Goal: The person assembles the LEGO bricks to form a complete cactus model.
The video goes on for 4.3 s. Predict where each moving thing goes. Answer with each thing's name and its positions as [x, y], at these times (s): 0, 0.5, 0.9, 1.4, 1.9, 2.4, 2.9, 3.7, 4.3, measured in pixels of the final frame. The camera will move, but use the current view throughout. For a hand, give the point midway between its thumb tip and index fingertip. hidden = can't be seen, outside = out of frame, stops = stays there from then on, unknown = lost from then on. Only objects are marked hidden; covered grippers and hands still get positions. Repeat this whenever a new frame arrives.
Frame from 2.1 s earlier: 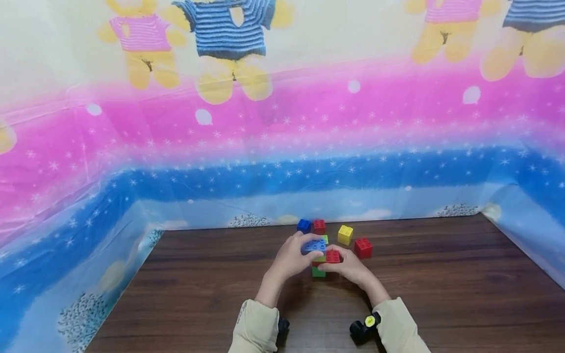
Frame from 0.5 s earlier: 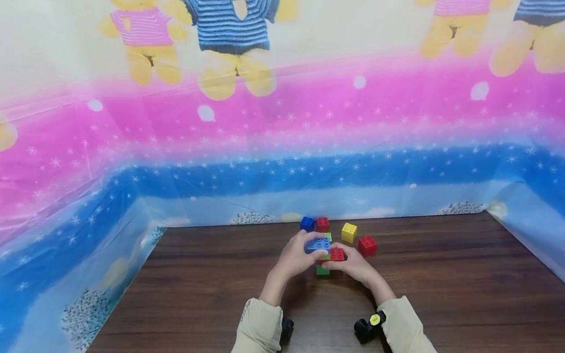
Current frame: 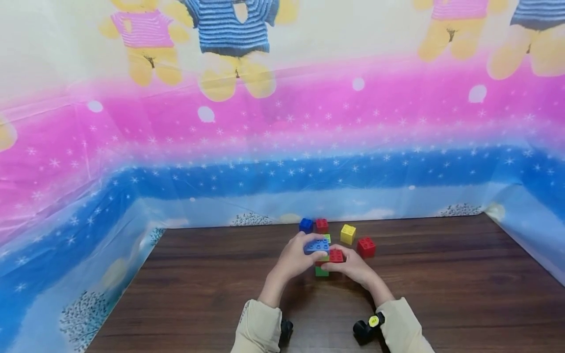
left hand: [319, 241] [320, 241] [316, 235] [302, 226] [296, 224] [297, 221] [300, 221] [303, 221] [302, 228]

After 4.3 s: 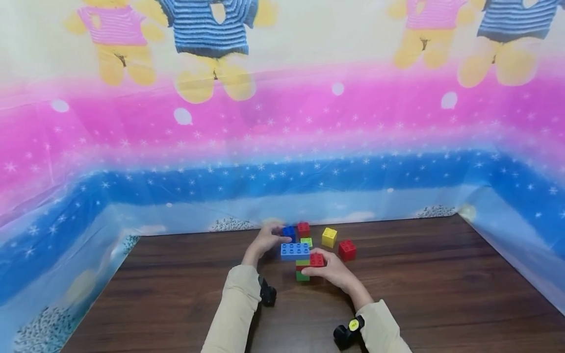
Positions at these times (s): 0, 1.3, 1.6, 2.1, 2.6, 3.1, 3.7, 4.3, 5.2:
dark blue square brick: [289, 233] [278, 235] [279, 234] [278, 234] [277, 239] stops
left hand: [285, 231] [273, 232] [274, 230] [274, 227] [273, 233] [274, 234] [275, 235] stops

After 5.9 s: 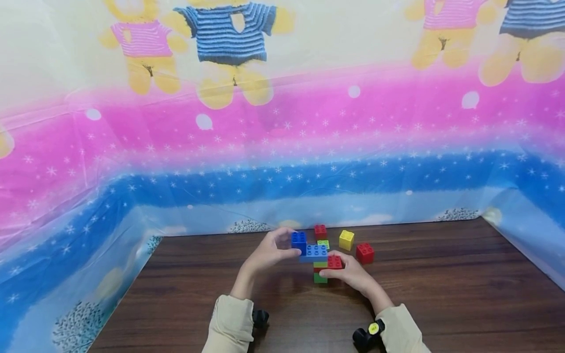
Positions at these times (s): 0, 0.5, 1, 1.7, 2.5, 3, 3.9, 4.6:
right hand: [315, 261] [316, 260] [316, 260] [316, 260] [316, 259] [316, 260] [326, 242] [323, 236]

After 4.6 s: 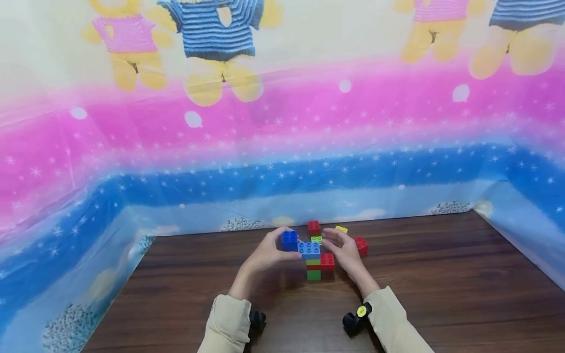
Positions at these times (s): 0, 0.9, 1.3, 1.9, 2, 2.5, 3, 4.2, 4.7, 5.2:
small lime green brick: [316, 239] [316, 239] [316, 239] [316, 241] [316, 241] [319, 243] [322, 246] [329, 236] [329, 241] [329, 246]
right hand: [316, 232] [310, 233] [309, 234] [308, 238] [308, 239] [308, 241] [309, 240] [319, 232] [318, 238] [318, 244]

